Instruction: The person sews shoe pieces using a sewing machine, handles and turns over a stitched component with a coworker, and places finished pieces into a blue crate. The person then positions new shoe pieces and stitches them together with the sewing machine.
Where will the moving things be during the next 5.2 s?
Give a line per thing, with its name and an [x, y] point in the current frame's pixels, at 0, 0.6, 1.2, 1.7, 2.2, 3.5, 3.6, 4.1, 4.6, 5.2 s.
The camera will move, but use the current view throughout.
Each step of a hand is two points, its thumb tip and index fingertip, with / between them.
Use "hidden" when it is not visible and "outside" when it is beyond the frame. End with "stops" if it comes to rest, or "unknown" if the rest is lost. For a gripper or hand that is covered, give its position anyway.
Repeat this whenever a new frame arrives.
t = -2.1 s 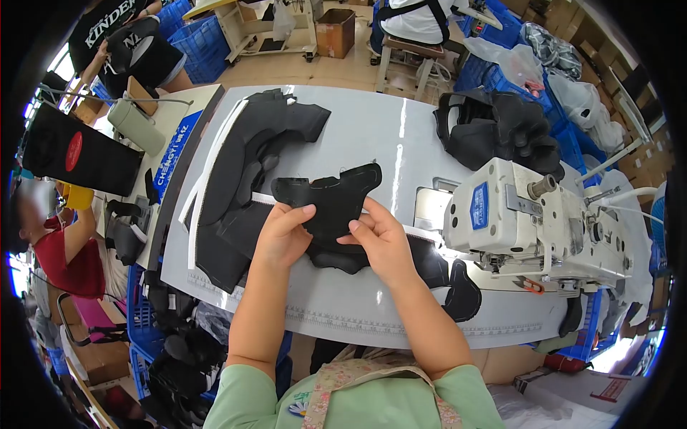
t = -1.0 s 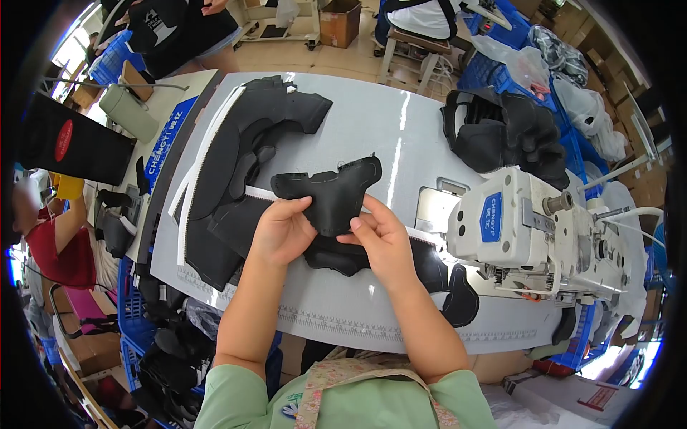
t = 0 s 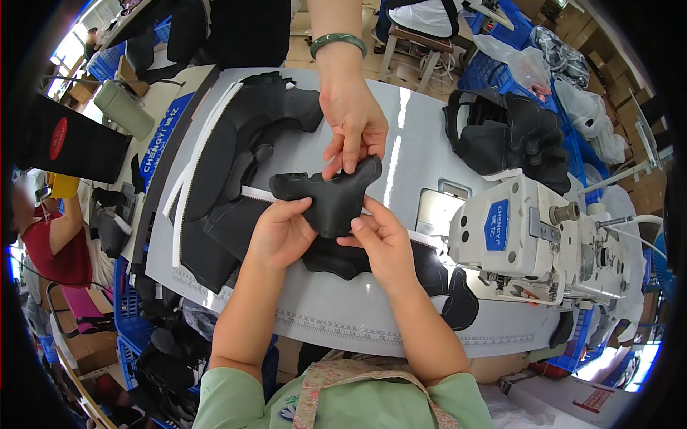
black winged stitched shoe piece: [331, 199] [326, 195] [330, 196] [327, 197] [335, 205] [328, 249] stops
right hand: [356, 219]/[353, 192] [355, 218]/[350, 196] [350, 227]/[348, 204] [350, 227]/[345, 212] [355, 228]/[355, 208] [348, 244]/[347, 226] stops

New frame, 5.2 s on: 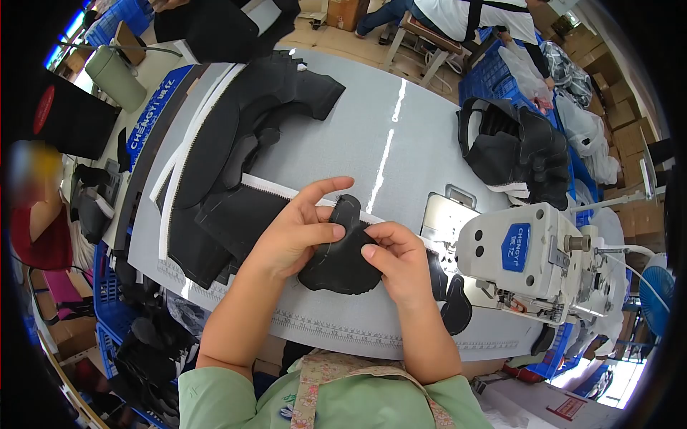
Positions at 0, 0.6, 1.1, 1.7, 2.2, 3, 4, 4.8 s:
black winged stitched shoe piece: [342, 255] [338, 260] [337, 242] [339, 238] [342, 239] [354, 268] [355, 258] [359, 256]
left hand: [344, 236]/[348, 183] [345, 240]/[349, 189] [347, 239]/[351, 196] [346, 244]/[352, 199] [344, 239]/[345, 194] [355, 249]/[365, 200] [340, 247]/[351, 231] [339, 229]/[350, 213]
right hand: [365, 248]/[362, 233] [363, 253]/[362, 237] [365, 254]/[362, 244] [363, 253]/[364, 240] [365, 253]/[365, 240] [369, 250]/[369, 255] [382, 249]/[383, 252] [385, 237]/[378, 225]

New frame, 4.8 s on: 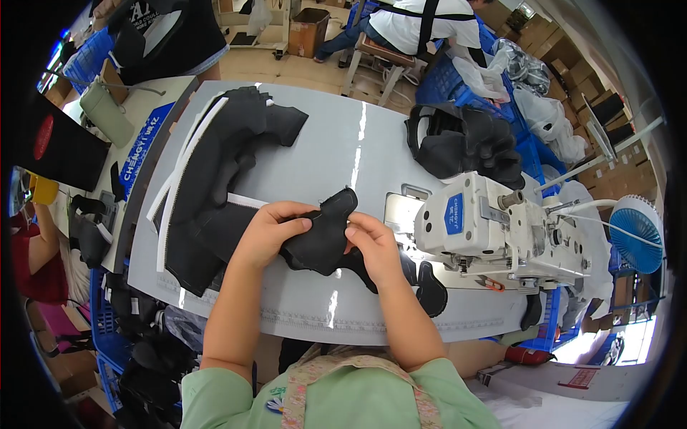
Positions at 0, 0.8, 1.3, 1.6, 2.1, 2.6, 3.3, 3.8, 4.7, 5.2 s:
black winged stitched shoe piece: [323, 236] [333, 211] [334, 211] [334, 209] [300, 195] [147, 117] [152, 121] stops
long black shoe upper with white edge: [228, 227] [228, 227] [228, 227] [228, 227] [228, 227] [228, 227] [228, 227] [312, 243] [326, 240] [323, 234]
black heel piece with white stitching: [430, 290] [430, 290] [430, 290] [430, 290] [430, 290] [430, 290] [430, 290] [419, 291] [406, 293] [400, 294]
left hand: [309, 226]/[317, 212] [314, 211]/[316, 198] [313, 211]/[313, 199] [312, 211]/[312, 199] [280, 209]/[281, 181] [138, 125]/[134, 115] [175, 125]/[174, 121] [366, 292]/[376, 275] [397, 285]/[410, 276] [397, 281]/[410, 272]
right hand: [348, 228]/[341, 220] [351, 215]/[350, 201] [354, 212]/[353, 198] [353, 212]/[352, 198] [358, 206]/[347, 199] [346, 211]/[340, 203] [342, 222]/[337, 238] [430, 318]/[433, 309] [426, 297]/[432, 279] [421, 298]/[428, 278]

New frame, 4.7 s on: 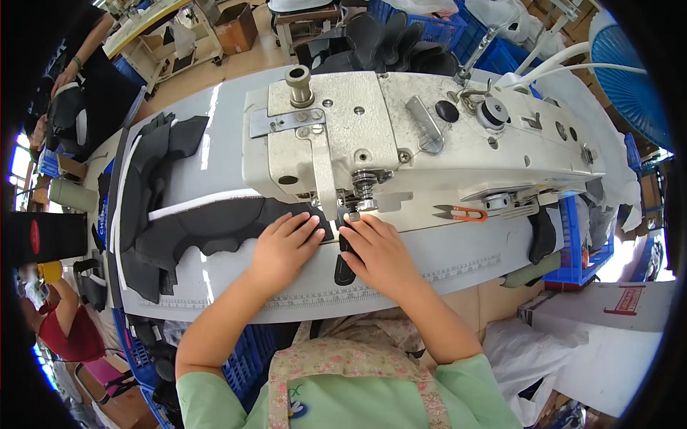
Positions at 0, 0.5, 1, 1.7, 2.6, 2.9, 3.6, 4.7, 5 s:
long black shoe upper with white edge: [223, 223] [218, 218] [217, 216] [215, 212] [211, 211] [211, 210] [211, 210] [210, 203] [212, 202]
black heel piece with white stitching: [346, 252] [338, 254] [338, 256] [335, 252] [335, 246] [334, 248] [333, 247] [331, 235] [330, 231]
left hand: [306, 248]/[319, 234] [305, 243]/[316, 230] [307, 240]/[322, 229] [305, 228]/[312, 218] [309, 218]/[301, 213] [312, 218]/[306, 216] [308, 215]/[310, 211] [303, 207]/[306, 188] [301, 204]/[305, 186]
right hand: [349, 254]/[347, 231] [343, 256]/[341, 230] [342, 257]/[340, 231] [338, 248]/[341, 231] [337, 240]/[333, 216] [340, 245]/[338, 225] [338, 245]/[349, 239] [342, 236]/[348, 230] [344, 234]/[350, 228]

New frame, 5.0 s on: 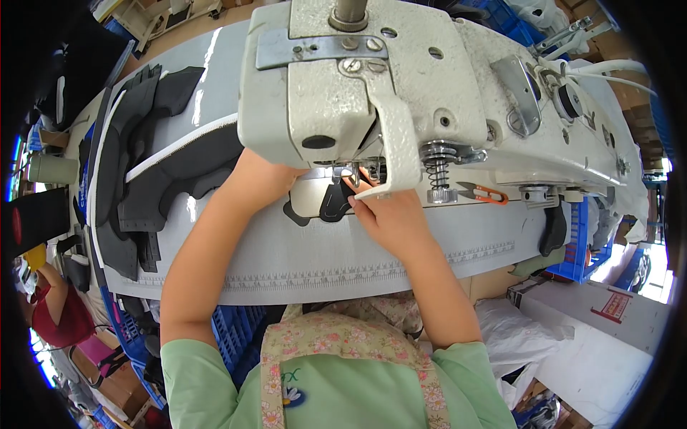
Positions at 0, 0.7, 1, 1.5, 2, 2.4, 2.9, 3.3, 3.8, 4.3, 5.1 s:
long black shoe upper with white edge: [199, 163] [196, 159] [194, 159] [196, 160] [197, 155] [196, 156] [205, 164] [202, 182] [218, 164] [244, 153] [253, 177]
black heel piece with white stitching: [337, 199] [337, 201] [338, 200] [337, 199] [336, 201] [338, 199] [340, 195] [355, 187] [355, 187] [340, 190] [346, 190]
left hand: [306, 167]/[313, 146] [305, 158]/[314, 139] [306, 158]/[314, 140] [304, 158]/[312, 143] [302, 157]/[314, 139] [301, 161]/[312, 147] [146, 228]/[144, 199] [158, 258]/[165, 193] [245, 275]/[251, 243] [300, 226]/[311, 195] [305, 222]/[323, 190]
right hand: [356, 206]/[364, 199] [356, 208]/[358, 191] [359, 207]/[355, 185] [357, 205]/[350, 185] [360, 212]/[361, 195] [357, 199]/[353, 180] [353, 203]/[346, 181] [205, 334]/[198, 283] [253, 229]/[233, 221] [344, 223]/[344, 205] [348, 220]/[350, 209]

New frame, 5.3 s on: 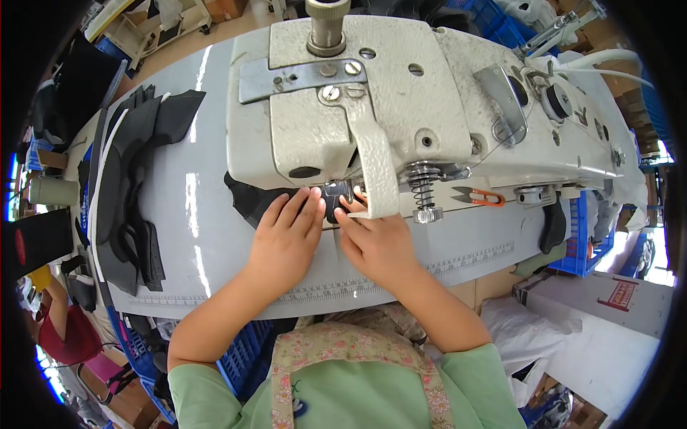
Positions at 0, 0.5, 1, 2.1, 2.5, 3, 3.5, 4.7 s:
long black shoe upper with white edge: [251, 197] [253, 197] [254, 198] [253, 200] [250, 191] [248, 188] [250, 192] [246, 170]
black heel piece with white stitching: [342, 203] [343, 199] [345, 199] [345, 199] [350, 190] [348, 190] [345, 189] hidden
left hand: [307, 235]/[319, 206] [317, 231]/[325, 203] [321, 222]/[326, 195] [322, 219]/[327, 202] [326, 221]/[326, 198] [319, 224]/[321, 198] [318, 224]/[325, 198] [313, 215]/[315, 193]
right hand: [346, 235]/[347, 225] [347, 233]/[351, 224] [351, 220]/[358, 212] [353, 222]/[360, 211] [349, 215]/[346, 196] [348, 215]/[342, 197] [352, 216]/[347, 197] [346, 206]/[348, 190]

